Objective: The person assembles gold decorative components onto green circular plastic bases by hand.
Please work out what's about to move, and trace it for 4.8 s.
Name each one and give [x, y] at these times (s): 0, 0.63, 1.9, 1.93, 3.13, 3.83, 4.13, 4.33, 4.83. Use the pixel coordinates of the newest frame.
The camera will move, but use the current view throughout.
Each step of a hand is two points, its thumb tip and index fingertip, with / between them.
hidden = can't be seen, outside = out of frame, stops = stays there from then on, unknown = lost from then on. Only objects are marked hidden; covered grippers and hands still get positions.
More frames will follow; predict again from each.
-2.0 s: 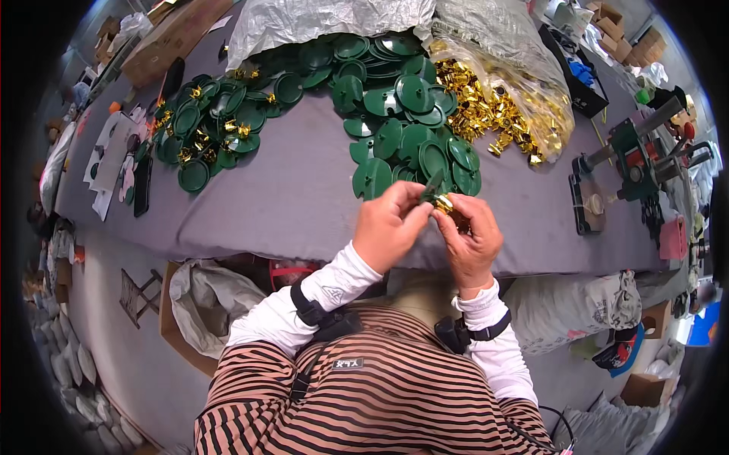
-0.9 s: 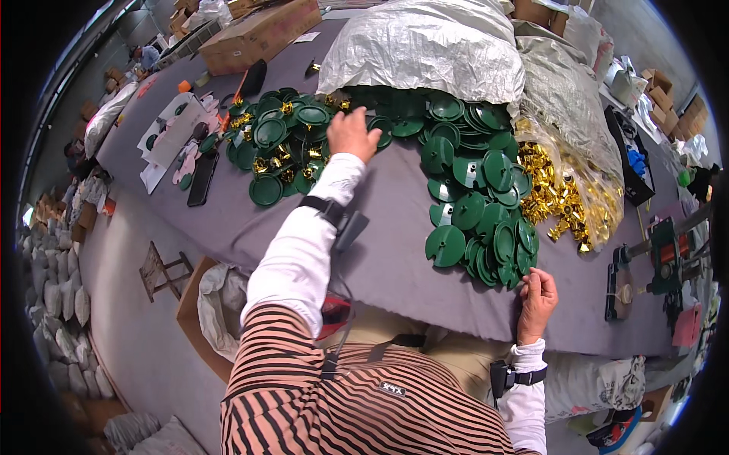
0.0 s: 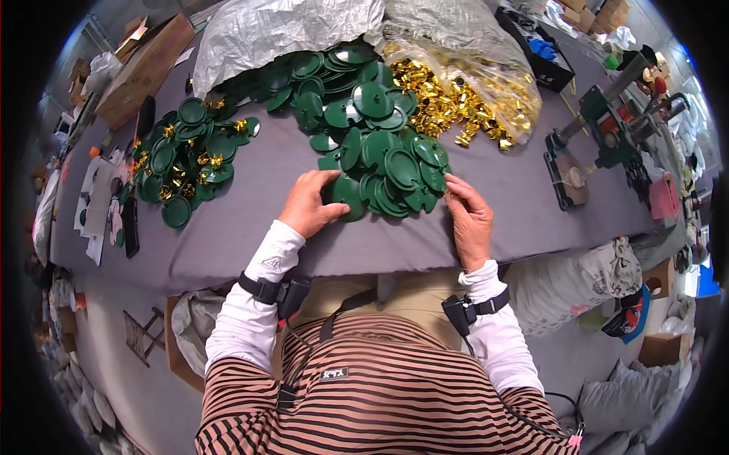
green plastic disc: [346, 198] [408, 210] hidden hidden hidden hidden hidden hidden hidden
white woven sack: [290, 28] [290, 28] [290, 28] [290, 28] [290, 28] [301, 13] [293, 19] stops
pile of green discs with gold pieces: [188, 157] [188, 157] [188, 157] [188, 157] [165, 165] [177, 166] [177, 166] [183, 160] [184, 153]
left hand: [341, 206]/[335, 172] [408, 226]/[405, 206] [239, 100]/[230, 92] [250, 100]/[240, 93] [204, 113]/[205, 115] [241, 67]/[240, 73] [231, 108]/[227, 105] [222, 175]/[199, 154] [180, 146]/[168, 137]
right hand: [449, 196]/[450, 184] [428, 225]/[427, 211] [425, 201]/[420, 194] [427, 202]/[421, 194] [430, 208]/[424, 198] [427, 205]/[422, 196] stops

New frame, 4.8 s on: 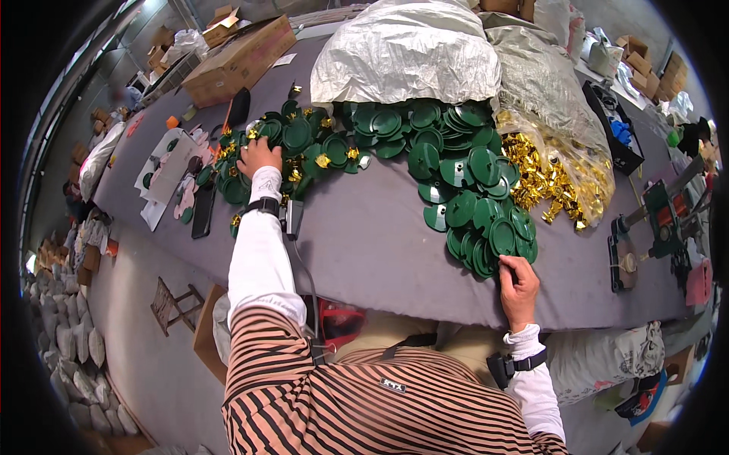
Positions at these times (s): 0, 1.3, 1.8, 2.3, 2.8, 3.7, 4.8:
green plastic disc: [439, 217] hidden hidden hidden [428, 204] [426, 204] [499, 272]
gold decorative piece: hidden hidden hidden hidden hidden [566, 215] [507, 279]
left hand: [281, 146]/[270, 134] [440, 161]/[430, 144] [447, 178]/[436, 158] [443, 184]/[432, 166] [422, 209]/[422, 187] [433, 224]/[424, 191] [491, 286]/[500, 265]
right hand: [507, 267]/[506, 259] [517, 261]/[518, 252] [550, 203]/[557, 193] [538, 226]/[547, 219] [532, 224]/[541, 220] [576, 211]/[575, 206] [503, 289]/[514, 276]

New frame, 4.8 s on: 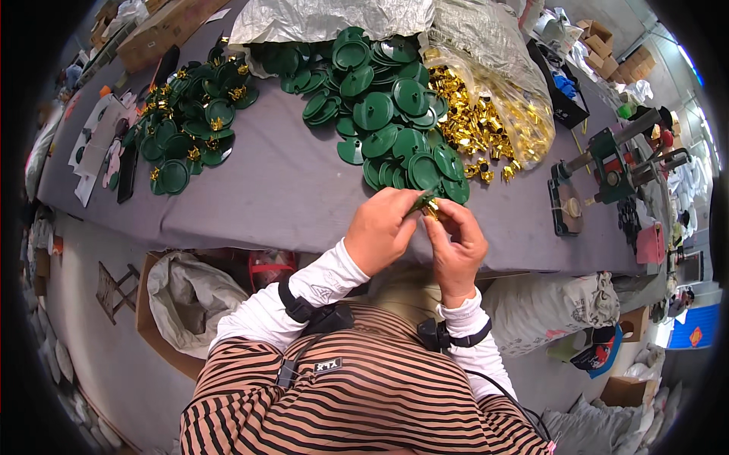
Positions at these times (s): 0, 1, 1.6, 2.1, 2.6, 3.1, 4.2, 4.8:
green plastic disc: hidden hidden hidden [408, 147] [409, 159] [450, 193] hidden hidden
gold decorative piece: hidden [491, 166] [515, 171] [479, 192] [462, 199] [453, 206] hidden hidden
green plastic disc: hidden hidden hidden hidden hidden hidden [426, 157] [439, 185]
gold decorative piece: hidden hidden hidden hidden hidden hidden [492, 189] [454, 195]
left hand: [414, 215]/[421, 191] [394, 137]/[397, 119] [452, 176]/[451, 145] [415, 154]/[401, 120] [416, 174]/[407, 140] [433, 221]/[448, 183] [417, 164]/[425, 155] [433, 192]/[431, 183]
right hand: [429, 219]/[439, 204] [483, 167]/[494, 156] [511, 178]/[517, 169] [474, 195]/[481, 185] [454, 206]/[468, 190] [444, 212]/[453, 197] [490, 193]/[496, 185] [451, 204]/[461, 190]

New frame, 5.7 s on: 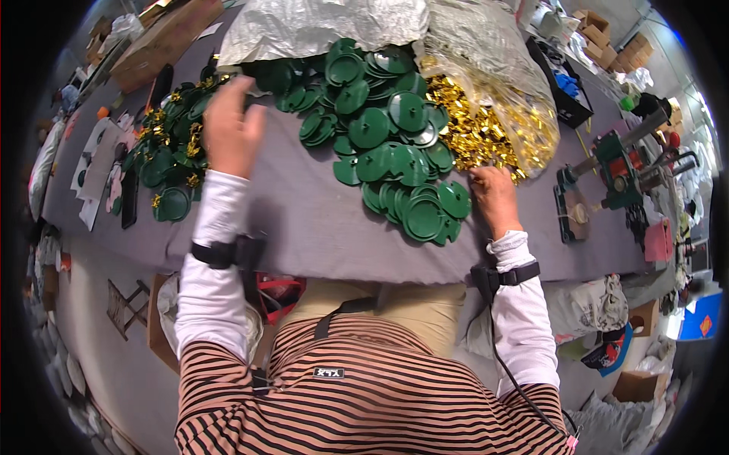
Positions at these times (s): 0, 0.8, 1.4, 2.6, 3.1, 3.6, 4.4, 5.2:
green plastic disc: hidden [411, 175] [439, 206] hidden hidden hidden hidden hidden
gold decorative piece: hidden [444, 192] [445, 210] hidden hidden hidden hidden hidden
green plastic disc: hidden hidden hidden [418, 171] [453, 206] [231, 91] hidden hidden
gold decorative piece: hidden hidden hidden [491, 188] [457, 215] [248, 90] hidden hidden
green plastic disc: hidden hidden hidden hidden hidden hidden [398, 169] [435, 207]
gold decorative piece: hidden hidden hidden hidden hidden [511, 180] [462, 197] [442, 212]
left hand: [259, 106]/[252, 79] [416, 188]/[408, 162] [430, 221]/[438, 196] [413, 180]/[408, 152] [440, 222]/[447, 206] [237, 95]/[232, 80] [403, 179]/[401, 164] [423, 222]/[434, 199]
right hand: [476, 184]/[474, 172] [448, 205]/[454, 189] [444, 217]/[450, 204] [485, 193]/[491, 182] [455, 219]/[460, 205] [501, 180]/[514, 168] [459, 204]/[466, 189] [443, 215]/[442, 200]

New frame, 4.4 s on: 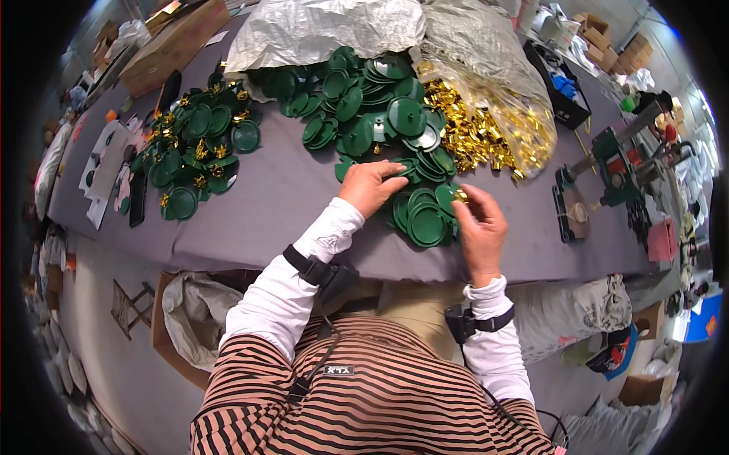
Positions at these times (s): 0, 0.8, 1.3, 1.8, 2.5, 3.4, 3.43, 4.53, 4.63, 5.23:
green plastic disc: [399, 171] [433, 206] hidden hidden hidden hidden hidden hidden hidden hidden
gold decorative piece: [460, 197] [440, 211] hidden hidden hidden hidden hidden hidden hidden hidden
green plastic disc: hidden hidden [402, 174] [408, 157] [442, 208] hidden hidden hidden hidden hidden
gold decorative piece: hidden hidden hidden [499, 195] [449, 216] hidden hidden hidden hidden hidden
green plastic disc: hidden hidden hidden hidden hidden [437, 224] [438, 224] [430, 211] [377, 165] hidden
gold decorative piece: hidden hidden hidden hidden hidden [504, 202] [503, 201] [434, 220] [388, 170] hidden
left hand: [403, 181]/[401, 166] [422, 220]/[432, 198] [335, 129]/[332, 107] [404, 165]/[406, 160] [431, 225]/[442, 202] [420, 239]/[437, 225] [422, 234]/[436, 221] [411, 216]/[423, 197] [362, 173]/[370, 154] [448, 176]/[446, 170]
right hand: [457, 204]/[464, 189] [441, 213]/[441, 200] [492, 171]/[498, 163] [495, 197]/[502, 182] [444, 221]/[448, 206] [501, 203]/[507, 195] [502, 203]/[508, 195] [453, 212]/[446, 203] [463, 193]/[464, 179] [484, 195]/[489, 192]

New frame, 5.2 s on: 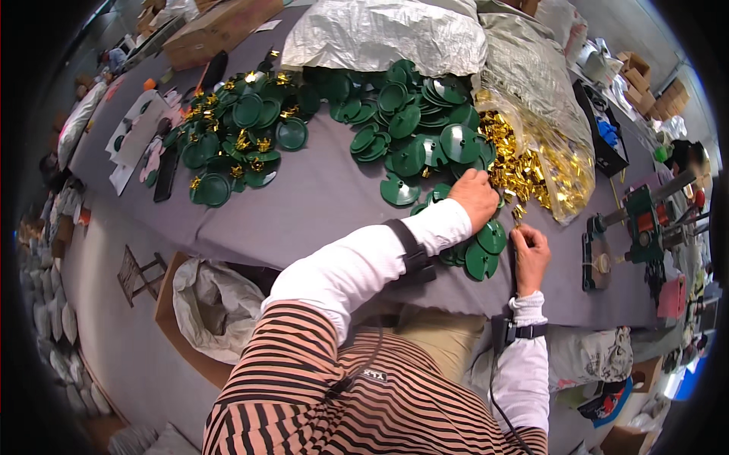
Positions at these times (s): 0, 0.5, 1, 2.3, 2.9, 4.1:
green plastic disc: [492, 196] [486, 196] [492, 222] hidden hidden hidden
gold decorative piece: [517, 225] [533, 225] [499, 235] hidden hidden hidden
green plastic disc: hidden hidden hidden [480, 197] [479, 200] [422, 170]
gold decorative piece: hidden hidden hidden [535, 235] [535, 237] [435, 174]
left hand: [485, 207]/[485, 201] [481, 200]/[475, 196] [483, 237]/[477, 230] [464, 210]/[473, 205] [469, 212]/[468, 200] [410, 173]/[412, 163]
right hand: [516, 230]/[522, 228] [530, 230]/[540, 221] [498, 245]/[507, 236] [533, 241]/[537, 231] [532, 239]/[540, 231] [502, 224]/[509, 211]

